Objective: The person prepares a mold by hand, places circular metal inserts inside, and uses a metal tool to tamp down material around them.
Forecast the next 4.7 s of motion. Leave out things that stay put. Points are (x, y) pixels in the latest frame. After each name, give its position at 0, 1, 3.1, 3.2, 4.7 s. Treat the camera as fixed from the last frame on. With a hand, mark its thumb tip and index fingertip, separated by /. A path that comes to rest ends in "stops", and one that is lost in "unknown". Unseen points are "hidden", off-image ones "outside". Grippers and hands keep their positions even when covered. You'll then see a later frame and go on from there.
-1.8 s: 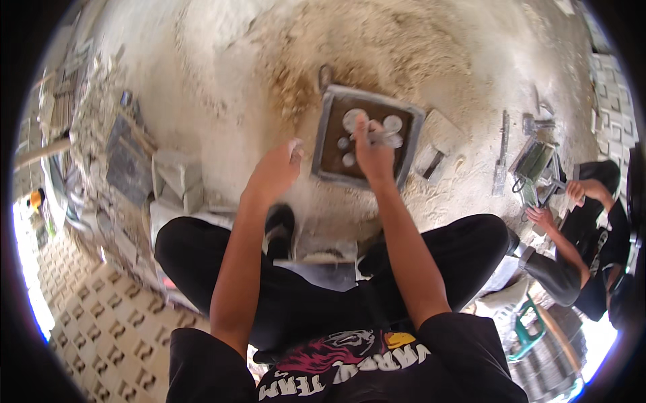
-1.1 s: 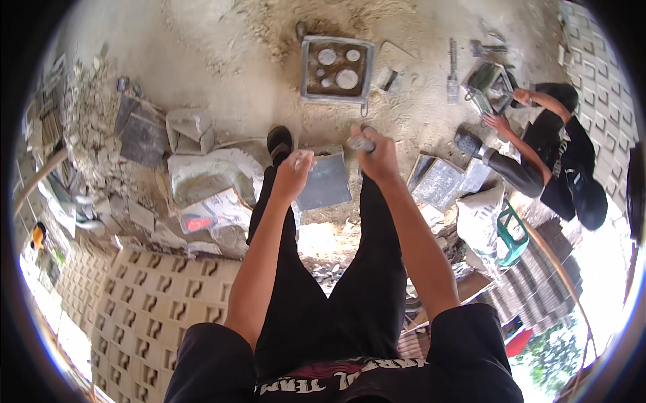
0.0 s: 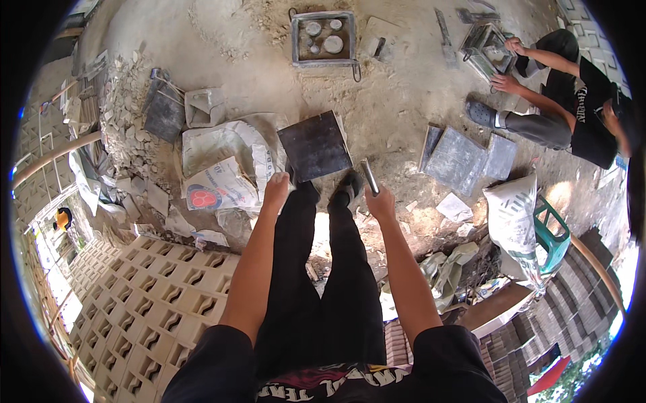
metal tamping tool: (370, 177) (364, 151) (371, 121) (376, 125) (293, 335)
dark square board: (315, 147) (329, 151) (326, 149) (330, 150) hidden
left hand: (287, 173)/(286, 173) (301, 154)/(299, 153) (291, 135)/(305, 136) (293, 135)/(307, 136) outside/(286, 389)
right hand: (365, 188)/(375, 191) (355, 159)/(367, 160) (359, 133)/(356, 137) (363, 137)/(360, 141) (278, 298)/(301, 275)

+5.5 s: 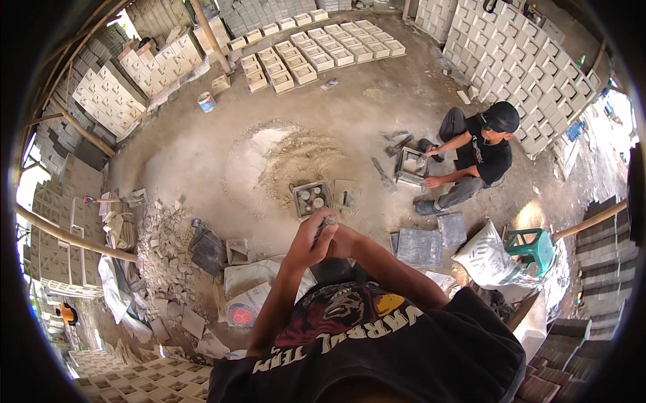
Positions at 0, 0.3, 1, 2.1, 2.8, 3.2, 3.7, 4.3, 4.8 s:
metal tamping tool: (327, 226) (355, 183) (339, 171) (288, 156) (317, 189) (320, 199) (309, 199) (300, 193) (301, 186)
left hand: (335, 228)/(336, 221) (381, 211)/(385, 195) (293, 151)/(293, 154) (263, 176)/(264, 177) (297, 193)/(296, 195) (293, 184)/(292, 184) (297, 171)/(295, 173) (285, 180)/(282, 179) (286, 182)/(283, 180)
right hand: (316, 216)/(304, 233) (347, 177)/(337, 187) (338, 160)/(329, 173) (301, 129)/(301, 139) (326, 179)/(328, 189) (332, 189)/(332, 199) (311, 188)/(315, 198) (297, 185)/(299, 193) (296, 181)/(299, 187)

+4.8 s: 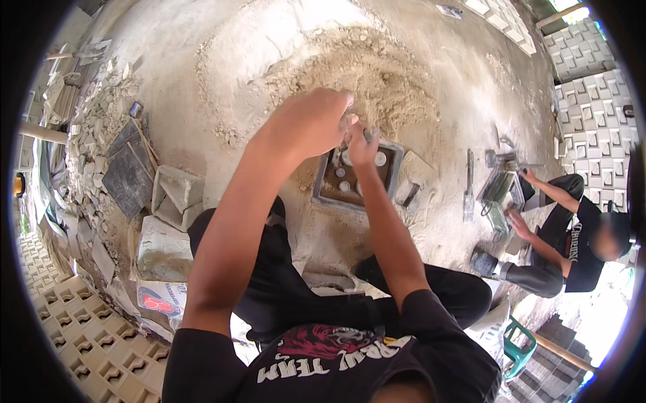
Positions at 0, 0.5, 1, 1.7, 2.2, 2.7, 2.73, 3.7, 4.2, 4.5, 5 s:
metal tamping tool: (361, 140) (373, 135) (357, 158) (350, 193) (355, 190) (369, 189) (368, 187) (383, 121) (365, 144) (353, 159) (352, 182)
left hand: (351, 127)/(340, 113) (347, 130)/(337, 122) (344, 124)/(338, 120) (374, 136)/(369, 130) (361, 132)/(350, 126) (369, 140)/(355, 131) (369, 139)/(355, 132) (346, 127)/(351, 118) (336, 128)/(338, 121) (330, 124)/(335, 113) (345, 126)/(349, 118)
right hand: (356, 122)/(353, 140) (357, 108)/(353, 126) (339, 139)/(340, 159) (333, 176)/(336, 195) (356, 177)/(354, 198) (360, 164)/(352, 183) (357, 164)/(350, 182) (369, 110)/(360, 120) (343, 115)/(340, 132) (341, 141)/(338, 158) (344, 164)/(343, 184)

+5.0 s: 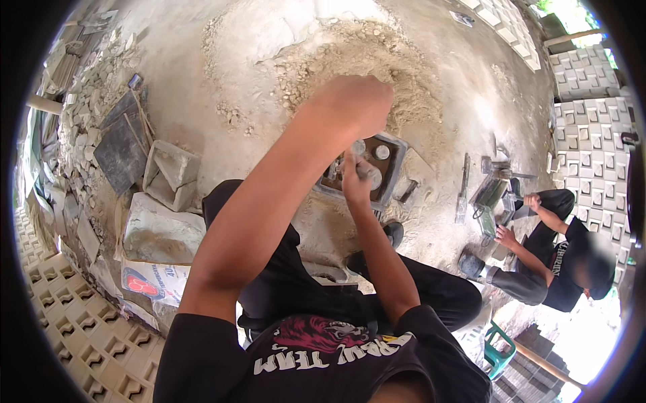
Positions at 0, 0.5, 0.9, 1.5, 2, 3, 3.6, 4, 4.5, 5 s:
metal tamping tool: (359, 169) (354, 183) (361, 172) (367, 187) (372, 177) (385, 199) (403, 192) (399, 190) (391, 166) (382, 175)
left hand: (367, 112)/(370, 104) (390, 121)/(386, 105) (385, 121)/(373, 103) (383, 119)/(369, 101) (387, 127)/(375, 103) (409, 186)/(399, 150) (409, 179)/(400, 150) (328, 160)/(322, 149) (336, 132)/(329, 127) (347, 135)/(342, 131)
right hand: (353, 151)/(350, 171) (350, 159)/(347, 180) (347, 158)/(347, 175) (343, 168)/(352, 186) (353, 168)/(361, 184) (369, 192)/(376, 204) (389, 185)/(387, 194) (393, 173)/(385, 194) (382, 156)/(376, 168) (377, 161)/(370, 172)

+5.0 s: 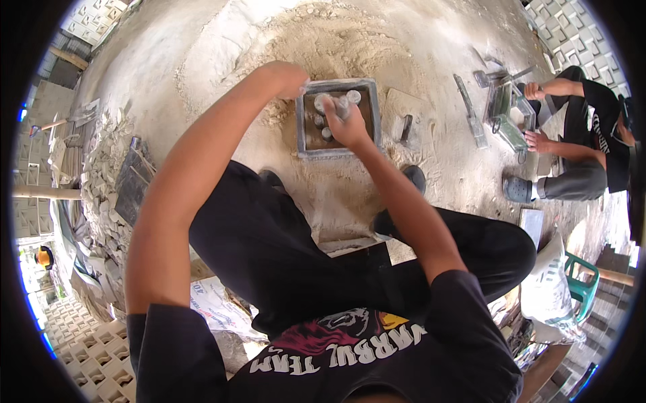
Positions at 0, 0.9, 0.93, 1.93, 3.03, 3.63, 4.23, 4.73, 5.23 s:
metal tamping tool: (341, 107) (340, 114) (341, 115) (315, 101) (321, 115) (358, 123) (374, 129) (376, 123) (378, 118)
left hand: (298, 92)/(295, 92) (302, 91)/(293, 89) (304, 91)/(294, 89) (291, 88)/(282, 85) (298, 88)/(290, 85) (296, 91)/(289, 89) (312, 92)/(304, 88) stops
right hand: (326, 93)/(330, 110) (322, 117)/(327, 130) (321, 119)/(327, 132) (296, 105)/(300, 117) (303, 119)/(311, 129) (339, 124)/(347, 133) (368, 104)/(371, 120) (359, 115)/(357, 121) (374, 92)/(374, 112)

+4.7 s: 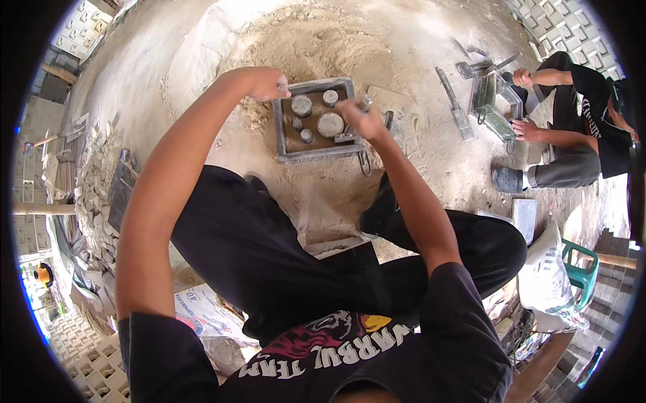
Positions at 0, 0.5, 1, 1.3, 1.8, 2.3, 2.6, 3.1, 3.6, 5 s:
metal tamping tool: (353, 121) (354, 115) (353, 113) (359, 114) (351, 113) (346, 112) (329, 123) (325, 109) (329, 100) (321, 124)
left hand: (286, 97)/(278, 94) (285, 97)/(279, 94) (286, 96)/(280, 94) (283, 97)/(277, 95) (291, 99)/(285, 96) (287, 97)/(281, 93) (287, 102)/(280, 98) (285, 99)/(276, 97) (275, 99)/(265, 97) (280, 95)/(271, 91)
right hand: (335, 114)/(335, 120) (349, 89)/(350, 110) (334, 110)/(339, 116) (343, 103)/(350, 114) (339, 92)/(342, 112) (338, 94)/(339, 108) (317, 104)/(325, 118) (312, 95)/(319, 106) (310, 71)/(314, 90) (303, 123)/(303, 130)

